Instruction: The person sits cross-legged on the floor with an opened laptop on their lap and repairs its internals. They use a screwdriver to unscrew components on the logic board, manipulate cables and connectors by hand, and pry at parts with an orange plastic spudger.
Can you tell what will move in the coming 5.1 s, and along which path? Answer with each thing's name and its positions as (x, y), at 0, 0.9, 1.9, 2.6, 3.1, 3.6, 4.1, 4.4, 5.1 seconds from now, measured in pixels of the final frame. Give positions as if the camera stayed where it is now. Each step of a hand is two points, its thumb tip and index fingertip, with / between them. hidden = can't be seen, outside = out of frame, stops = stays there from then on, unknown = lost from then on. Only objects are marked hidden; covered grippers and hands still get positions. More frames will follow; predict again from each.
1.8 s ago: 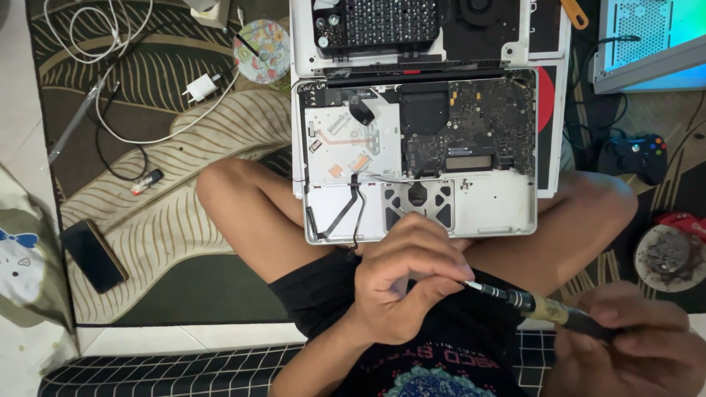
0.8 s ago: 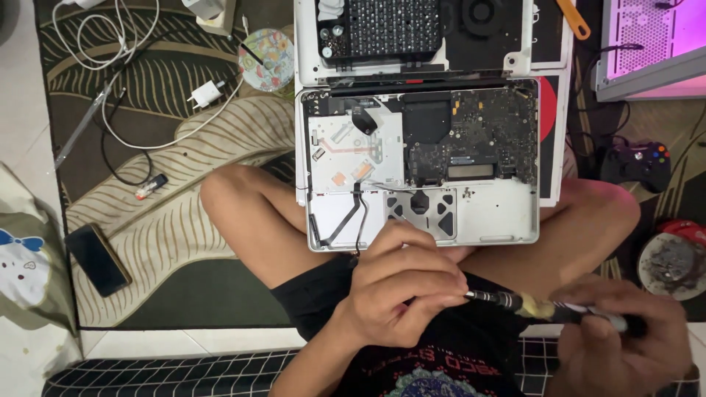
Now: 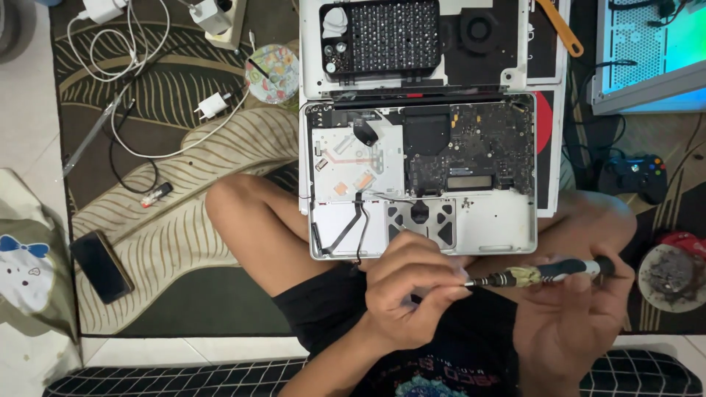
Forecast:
black and white precision screwdriver with yellowish tape: (537, 273) (529, 210) (463, 182) (466, 188) (451, 183) (450, 183) (447, 182) (438, 185) (430, 189)
left hand: (466, 288)/(460, 282) (417, 194)/(404, 171) (404, 180)/(415, 170) (406, 182)/(414, 175) (406, 182)/(414, 177) (409, 175)/(410, 164) stops
right hand: (581, 275)/(601, 250) (554, 211)/(621, 203) (473, 189)/(508, 158) (487, 195)/(514, 174) (459, 192)/(484, 166) (459, 187)/(482, 160) (457, 189)/(478, 163) (456, 193)/(465, 168) (438, 198)/(441, 179)

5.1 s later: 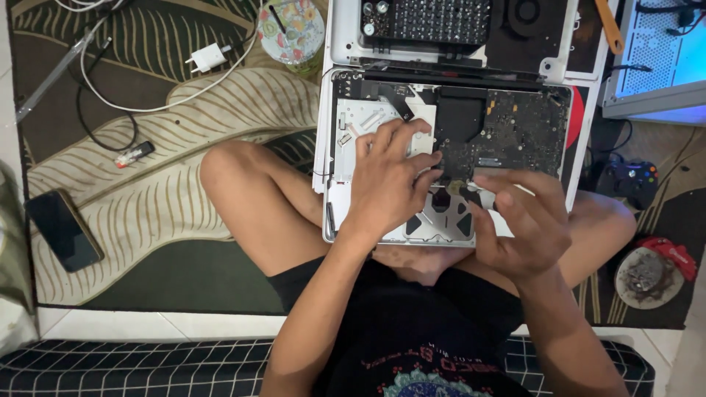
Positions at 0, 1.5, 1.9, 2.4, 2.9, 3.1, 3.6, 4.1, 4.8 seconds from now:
black and white precision screwdriver with yellowish tape: (470, 194) (472, 192) (468, 191) (476, 189) (454, 184) (458, 183) (469, 181) (464, 179) hidden
left hand: (436, 172)/(439, 161) (437, 173)/(441, 143) (435, 174)/(440, 143) (435, 174)/(440, 142) stops
right hand: (472, 203)/(491, 187) (466, 194)/(494, 174) (466, 196)/(477, 181) (466, 192)/(497, 185) (490, 200)/(489, 199) (463, 193)/(472, 189) (475, 189)/(487, 179) (466, 176)/(511, 175) (464, 181)/(486, 164)

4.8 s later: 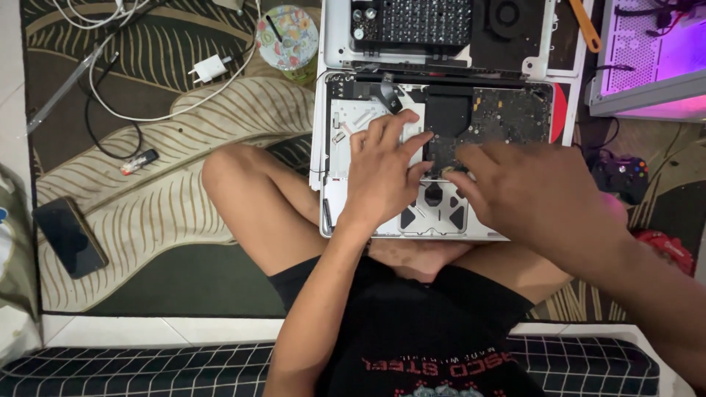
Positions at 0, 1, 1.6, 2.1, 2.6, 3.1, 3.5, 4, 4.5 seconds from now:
black and white precision screwdriver with yellowish tape: hidden (495, 168) (548, 214) (527, 222) (544, 242) (551, 278) (540, 302) (540, 328) (572, 300)
left hand: (425, 165)/(428, 137) (426, 165)/(430, 138) (418, 164)/(429, 153) (421, 160)/(427, 152) (482, 207)/(480, 193) (483, 228)/(487, 228) (482, 232)/(484, 236) (488, 232)/(495, 244) (496, 244)/(501, 250)
right hand: (455, 172)/(476, 154) (488, 154)/(503, 152) (587, 205)/(579, 219) (575, 205)/(573, 219) (602, 231)/(595, 247) (584, 290)/(567, 295) (583, 325)/(593, 320) (618, 348)/(600, 348) (629, 350)/(617, 335)

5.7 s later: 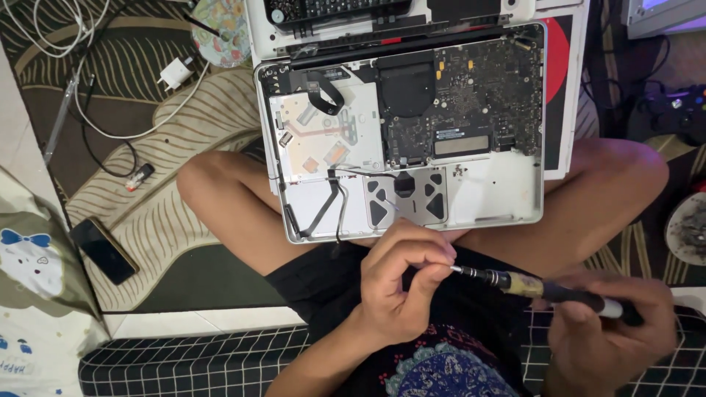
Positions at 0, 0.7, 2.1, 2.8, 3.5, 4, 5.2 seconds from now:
black and white precision screwdriver with yellowish tape: (544, 290) (533, 203) (446, 168) (438, 167) (421, 168) (432, 163) (410, 167)
left hand: (448, 262)/(450, 261) (402, 131)/(403, 107) (400, 143)/(401, 118) (402, 142)/(399, 116) (400, 136)/(401, 109) (392, 123)/(405, 102) (377, 106)/(402, 91)
right hand: (574, 299)/(605, 291) (540, 224)/(572, 205) (467, 183)/(469, 169) (453, 173)/(460, 171) (431, 176)/(426, 162) (444, 177)/(436, 148) (417, 172)/(428, 168)

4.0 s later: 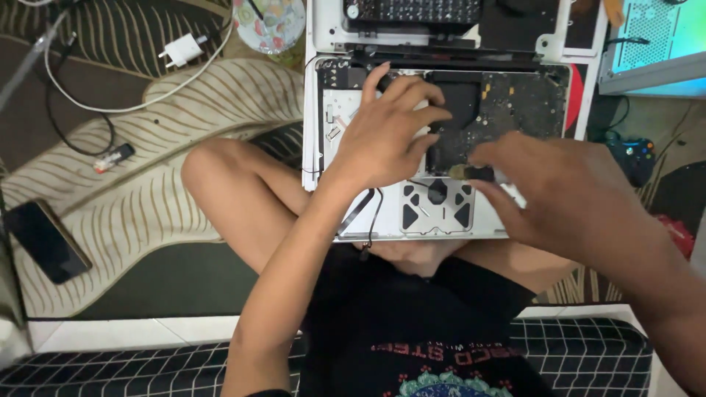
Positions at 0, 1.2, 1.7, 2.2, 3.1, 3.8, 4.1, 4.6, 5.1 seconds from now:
black and white precision screwdriver with yellowish tape: (477, 173) (459, 175) hidden hidden hidden hidden hidden hidden hidden
left hand: (429, 140)/(444, 122) (416, 124)/(440, 113) (413, 120)/(437, 109) (413, 119)/(440, 110) (412, 110)/(431, 110) (412, 106)/(424, 111) (410, 106)/(424, 110) (408, 106)/(423, 108) (410, 112)/(426, 115)
right hand: (486, 187)/(484, 159) (464, 180)/(477, 175) (465, 180)/(471, 180) (458, 184)/(466, 172) (460, 177)/(451, 165) (473, 176)/(456, 154) (476, 180)/(461, 163) (474, 177)/(457, 159) (473, 181)/(452, 151)

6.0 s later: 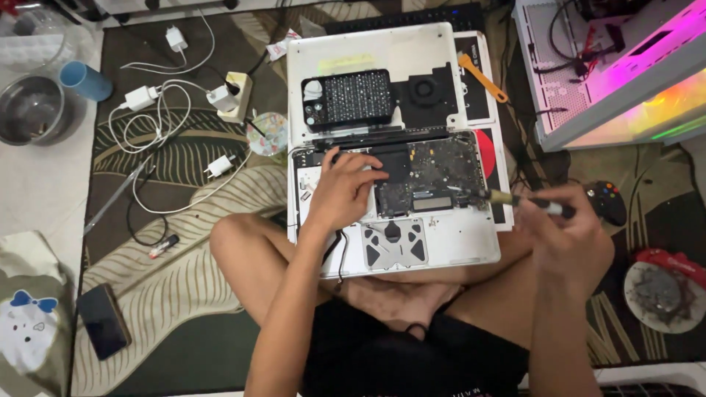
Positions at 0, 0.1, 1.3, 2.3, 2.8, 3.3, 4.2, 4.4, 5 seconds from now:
black and white precision screwdriver with yellowish tape: (521, 202) (513, 227) (493, 244) (492, 253) (493, 253) (487, 249) (485, 243) (487, 243) (497, 242)
left hand: (364, 186)/(384, 182) (368, 185)/(385, 174) (374, 188)/(384, 170) (438, 227)/(440, 220) (423, 227)/(430, 220) (423, 233)/(430, 225) (420, 239)/(427, 230) (420, 239)/(426, 230) (441, 228)/(440, 216)
right hand: (531, 206)/(542, 197) (520, 234)/(530, 227) (501, 251)/(518, 252) (501, 259)/(517, 259) (494, 258)/(516, 258) (482, 249)/(501, 250) (494, 250)/(508, 249) (494, 250)/(510, 248) (508, 244)/(521, 248)

